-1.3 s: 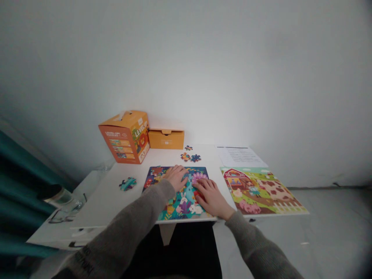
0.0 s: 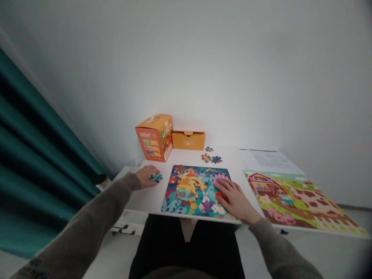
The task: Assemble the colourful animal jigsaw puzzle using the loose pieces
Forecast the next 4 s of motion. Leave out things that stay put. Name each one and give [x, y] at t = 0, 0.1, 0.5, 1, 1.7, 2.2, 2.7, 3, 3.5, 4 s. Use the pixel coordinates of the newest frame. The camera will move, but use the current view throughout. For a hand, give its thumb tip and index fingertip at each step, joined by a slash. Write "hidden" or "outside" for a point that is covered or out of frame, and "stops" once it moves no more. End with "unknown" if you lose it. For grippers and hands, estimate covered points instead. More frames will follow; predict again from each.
teal puzzle piece: [156, 177] [157, 178] [161, 173] [208, 180] [219, 191] [218, 191] [220, 193] [213, 191] stops
left hand: [156, 182]/[160, 174] [154, 185]/[159, 176] [160, 179]/[162, 172] [207, 188]/[203, 174] [209, 190]/[214, 190] [209, 194]/[216, 197] [209, 196]/[216, 199] [215, 200]/[220, 200] [216, 200]/[216, 200] [185, 181]/[188, 179]
right hand: [219, 197]/[213, 184] [219, 197]/[213, 184] [219, 197]/[214, 184] [222, 183]/[218, 183] [225, 196]/[231, 200] [223, 194]/[228, 195] [229, 197]/[227, 197] [233, 214]/[225, 204] [221, 207]/[218, 188] [219, 209]/[215, 190]

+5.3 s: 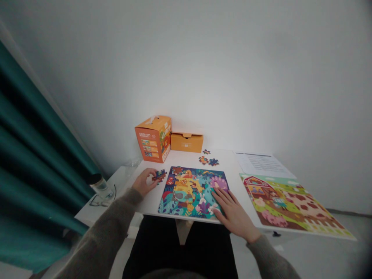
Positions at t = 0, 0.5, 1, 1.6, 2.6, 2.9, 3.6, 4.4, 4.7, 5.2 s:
dark multicoloured puzzle piece: [160, 175] [194, 187] [201, 189] [178, 177] [181, 176] [180, 176] [174, 174] stops
left hand: [158, 181]/[156, 177] [191, 195]/[191, 196] [195, 197]/[194, 199] [183, 180]/[184, 178] [185, 178]/[187, 176] [183, 179]/[185, 176] [176, 174]/[178, 171] [173, 173]/[174, 171] stops

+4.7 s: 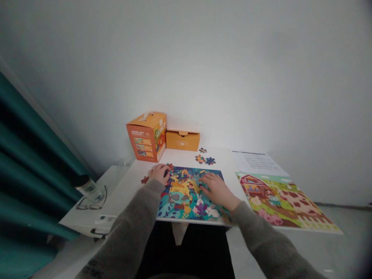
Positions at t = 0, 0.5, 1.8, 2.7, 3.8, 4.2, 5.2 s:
brown puzzle piece with orange patch: [170, 167] [170, 167] [170, 165] [168, 166] [168, 165] [174, 161] [178, 159]
left hand: [169, 173]/[170, 172] [168, 173]/[170, 172] [169, 170]/[169, 169] [168, 184]/[174, 179] stops
right hand: [202, 188]/[198, 183] [185, 183]/[183, 176] [181, 183]/[175, 178] [180, 182]/[175, 178] [170, 171]/[168, 167] [174, 165]/[174, 161] [183, 161]/[181, 158]

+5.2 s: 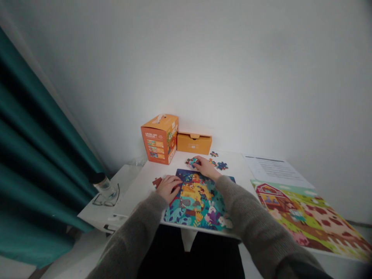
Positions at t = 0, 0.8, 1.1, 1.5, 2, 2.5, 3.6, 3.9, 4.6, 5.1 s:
light blue patterned puzzle piece: [195, 160] [221, 171] [217, 175] [214, 176] [213, 181] [220, 184] [219, 186] [217, 185] hidden hidden
left hand: [179, 187]/[183, 183] [179, 186]/[183, 184] [179, 186]/[183, 184] [179, 186]/[182, 184] [179, 186]/[182, 185] [182, 187]/[185, 185] [216, 197]/[219, 191] [202, 181]/[205, 179] [179, 179]/[182, 180] [179, 180]/[182, 181]
right hand: [194, 165]/[192, 161] [224, 172]/[221, 168] [221, 176]/[216, 172] [217, 176]/[215, 176] [215, 180]/[212, 180] [229, 183]/[225, 183] [227, 192]/[222, 188] [233, 186]/[228, 183] [220, 196]/[216, 181] [216, 195]/[213, 182]

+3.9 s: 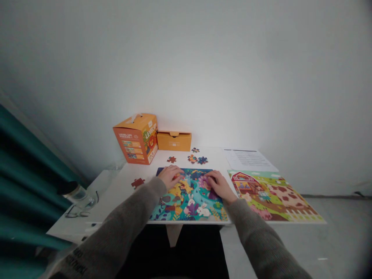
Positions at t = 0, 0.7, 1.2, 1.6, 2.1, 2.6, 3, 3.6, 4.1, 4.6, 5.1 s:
reddish-brown puzzle piece: [138, 183] [138, 183] [138, 183] [138, 183] [138, 183] [138, 183] [138, 183] [141, 183] [167, 181] [165, 177] [177, 179]
left hand: [181, 176]/[184, 175] [158, 177]/[162, 178] [158, 178]/[161, 179] [158, 178]/[161, 179] [158, 178]/[161, 179] [155, 175]/[158, 175] [135, 183]/[135, 176] [143, 183]/[142, 182] [165, 181]/[167, 175] [164, 177]/[163, 169] [152, 177]/[155, 176]
right hand: [210, 177]/[205, 176] [198, 188]/[194, 175] [195, 189]/[192, 176] [189, 179]/[192, 169] [190, 178]/[191, 169] [195, 184]/[194, 174] [196, 184]/[194, 175] [196, 185]/[194, 175] [195, 185]/[194, 175] [175, 179]/[174, 176] [184, 180]/[184, 180]

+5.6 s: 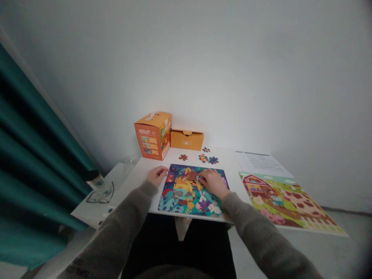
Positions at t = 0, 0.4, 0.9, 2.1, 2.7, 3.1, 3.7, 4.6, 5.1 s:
reddish-brown puzzle piece: [192, 176] [189, 177] [188, 184] [192, 173] [186, 170] [184, 181] [180, 181] stops
left hand: [166, 172]/[169, 172] [167, 173]/[169, 174] [167, 173]/[169, 174] [169, 172]/[171, 173] [184, 169]/[187, 162] [183, 179]/[186, 171] [170, 179]/[173, 180] stops
right hand: [199, 178]/[198, 178] [196, 179]/[196, 179] [194, 187]/[195, 187] [197, 181]/[198, 181] [192, 176]/[193, 178] [190, 183]/[189, 181] [187, 184]/[188, 184] stops

